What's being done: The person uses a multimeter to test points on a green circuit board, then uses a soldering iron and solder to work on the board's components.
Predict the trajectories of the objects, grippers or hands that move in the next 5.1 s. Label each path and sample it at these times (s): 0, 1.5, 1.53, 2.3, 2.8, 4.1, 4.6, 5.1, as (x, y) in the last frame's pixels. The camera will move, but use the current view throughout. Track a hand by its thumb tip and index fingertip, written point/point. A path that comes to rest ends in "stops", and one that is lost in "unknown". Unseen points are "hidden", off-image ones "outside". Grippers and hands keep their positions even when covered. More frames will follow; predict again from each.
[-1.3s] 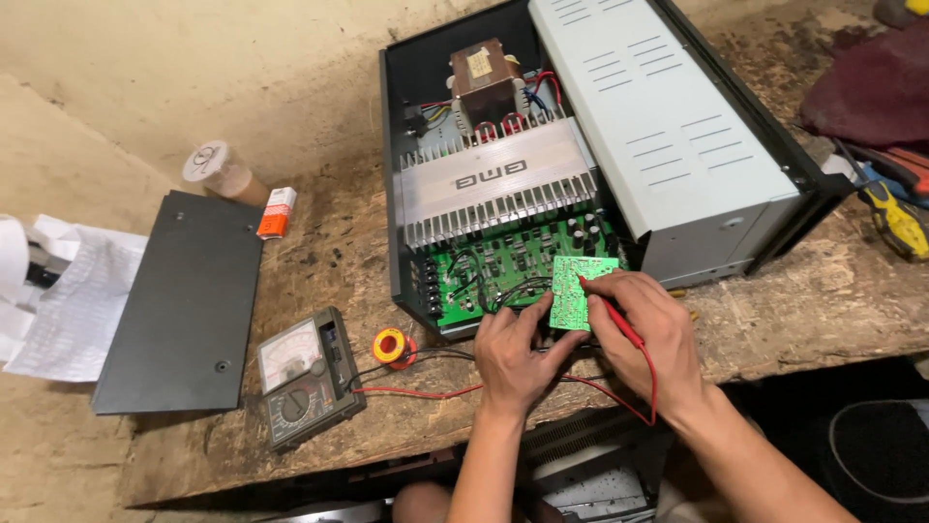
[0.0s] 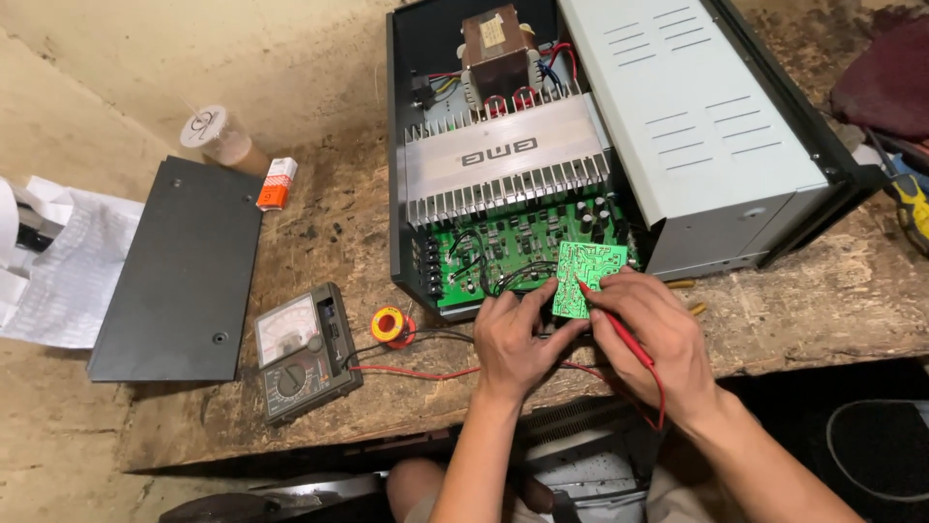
black multimeter probe: (544, 334) (542, 334) (542, 334) (543, 335) (542, 334) (472, 379) (516, 367) (482, 426)
left hand: (585, 325)/(554, 284) (587, 326)/(553, 285) (587, 326)/(554, 285) (592, 326)/(558, 285) (589, 327)/(555, 286) (508, 341)/(489, 330) (484, 358)/(490, 349) (405, 329)/(379, 327)
right hand: (589, 315)/(581, 303) (592, 297)/(587, 286) (593, 298)/(587, 286) (598, 300)/(592, 288) (596, 305)/(589, 295) outside unknown

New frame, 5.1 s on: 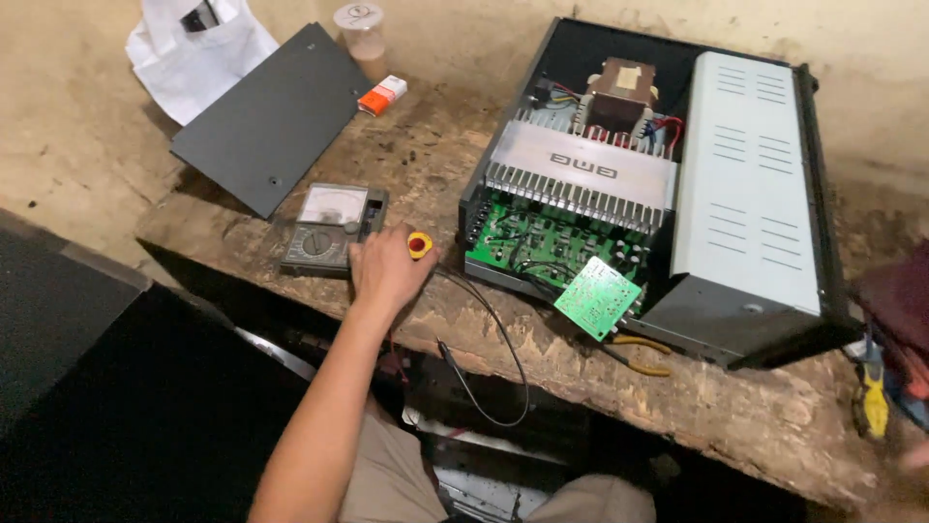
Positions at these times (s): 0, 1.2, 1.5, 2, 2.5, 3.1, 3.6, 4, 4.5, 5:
red and yellow solder spool: (420, 248) (557, 446) (558, 430) (506, 323) (504, 316) (506, 323) (508, 327) stops
orange-handled soldering iron: hidden (616, 435) (628, 430) (713, 404) (721, 334) (693, 350) (685, 341) stops
left hand: (438, 251)/(416, 238) (572, 463)/(577, 423) (578, 456)/(575, 413) (533, 338)/(513, 317) (525, 322)/(499, 302) (526, 326)/(504, 306) (529, 330)/(506, 310) stops
right hand: (928, 453)/(874, 460) (592, 459)/(610, 448) (601, 443)/(617, 445) (700, 451)/(705, 422) (760, 361)/(740, 328) (727, 374)/(703, 356) (716, 363)/(698, 343) (712, 358)/(696, 340) stops

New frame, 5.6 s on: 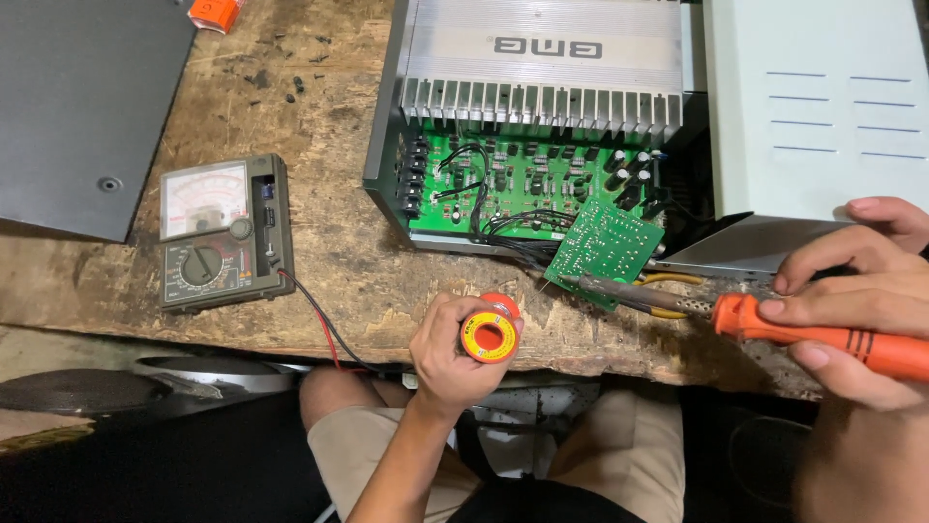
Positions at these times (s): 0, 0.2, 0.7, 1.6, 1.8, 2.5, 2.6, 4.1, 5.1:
red and yellow solder spool: (491, 331) (492, 331) (495, 333) (497, 334) (498, 333) (502, 333) (502, 332) (503, 315) (480, 318)
orange-handled soldering iron: (750, 318) (745, 318) (740, 320) (750, 321) (748, 319) (745, 321) (746, 321) (745, 318) (773, 325)
left hand: (524, 328)/(481, 311) (523, 327)/(483, 312) (529, 331)/(486, 313) (532, 332)/(489, 314) (531, 331)/(490, 312) (529, 330)/(493, 312) (529, 329)/(493, 310) (534, 319)/(500, 294) (509, 319)/(468, 301)
right hand: (799, 342)/(772, 314) (786, 343)/(762, 315) (780, 345)/(752, 316) (797, 342)/(768, 318) (791, 343)/(764, 315) (782, 345)/(756, 317) (780, 345)/(754, 320) (781, 343)/(757, 315) (823, 347)/(780, 322)

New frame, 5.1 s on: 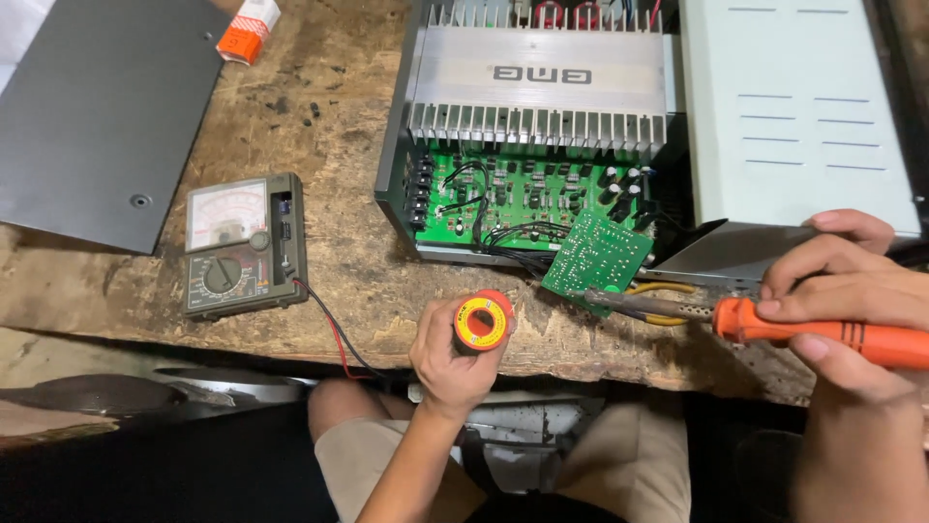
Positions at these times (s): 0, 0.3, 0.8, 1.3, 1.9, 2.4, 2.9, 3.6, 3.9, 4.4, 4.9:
red and yellow solder spool: (482, 321) (479, 322) (492, 284) (507, 279) (508, 282) (509, 280) (515, 285) (515, 283) (514, 281) (509, 282) (517, 253)
orange-handled soldering iron: (752, 321) (784, 338) (745, 386) (719, 371) (705, 368) (705, 368) (706, 371) (705, 371) (707, 371) (728, 372) (736, 359)
left hand: (510, 323)/(471, 305) (500, 322)/(468, 303) (512, 287)/(476, 271) (523, 290)/(484, 270) (524, 288)/(487, 272) (518, 289)/(488, 271) (524, 287)/(494, 269) (525, 285)/(495, 268) (524, 287)/(493, 267) (524, 289)/(490, 270) (533, 266)/(496, 245)
right hand: (797, 340)/(759, 318) (823, 376)/(798, 337) (766, 413)/(762, 376) (745, 398)/(747, 367) (724, 397)/(727, 366) (725, 395)/(728, 364) (724, 399)/(728, 368) (721, 397)/(726, 369) (723, 398)/(725, 369) (749, 407)/(751, 370) (757, 384)/(761, 353)

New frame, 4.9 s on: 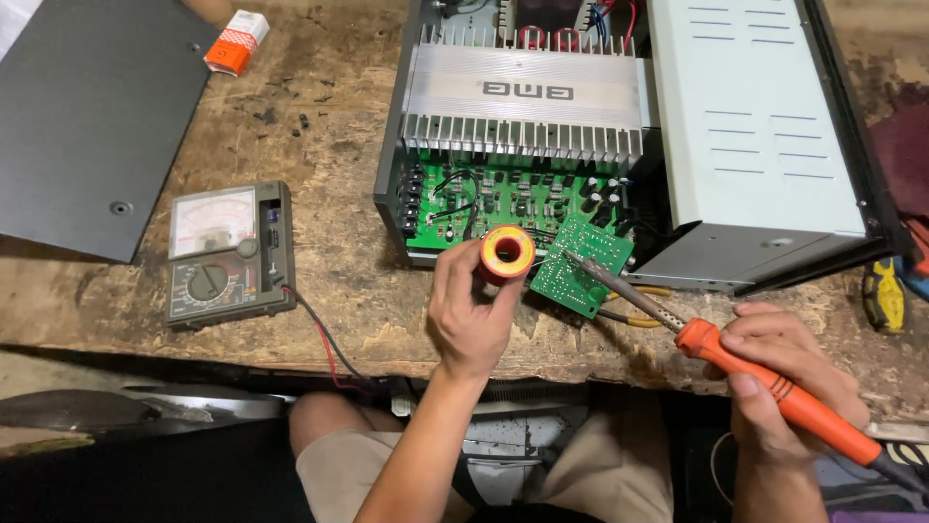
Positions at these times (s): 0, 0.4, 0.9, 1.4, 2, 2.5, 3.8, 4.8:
red and yellow solder spool: (507, 254) (511, 256) (513, 255) (511, 257) (522, 257) (526, 256) (527, 247) (516, 246)
orange-handled soldering iron: (714, 349) (702, 349) stops
left hand: (522, 267)/(487, 246) (527, 266)/(486, 248) (525, 268)/(487, 248) (527, 268)/(488, 251) (531, 267)/(495, 247) stops
right hand: (735, 370)/(736, 342) (727, 372)/(724, 342) stops

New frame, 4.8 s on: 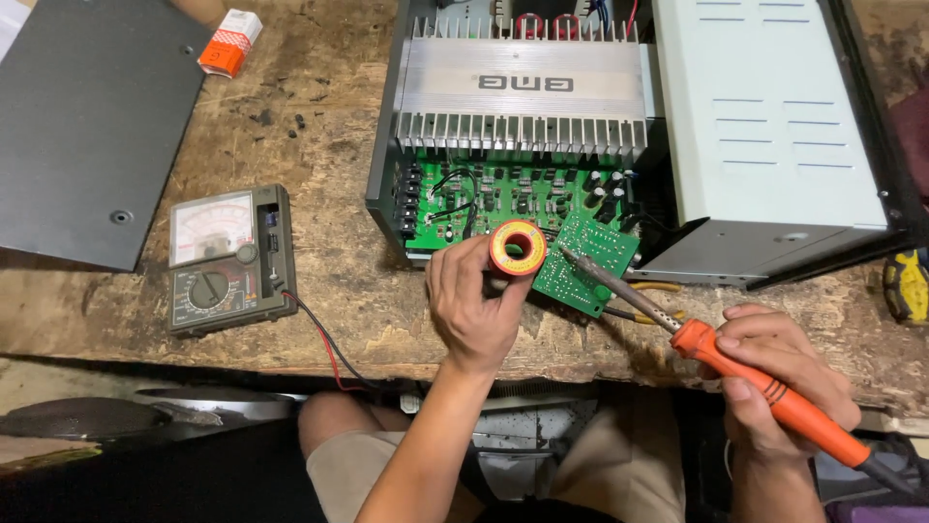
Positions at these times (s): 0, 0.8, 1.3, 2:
red and yellow solder spool: (515, 250) (509, 246) (509, 246) (502, 268)
orange-handled soldering iron: (708, 350) (708, 354) (707, 353) outside
left hand: (534, 264)/(492, 246) (526, 258)/(487, 245) (527, 256)/(488, 243) (538, 283)/(490, 262)
right hand: (732, 378)/(731, 349) (727, 376)/(730, 350) (730, 379)/(730, 350) outside

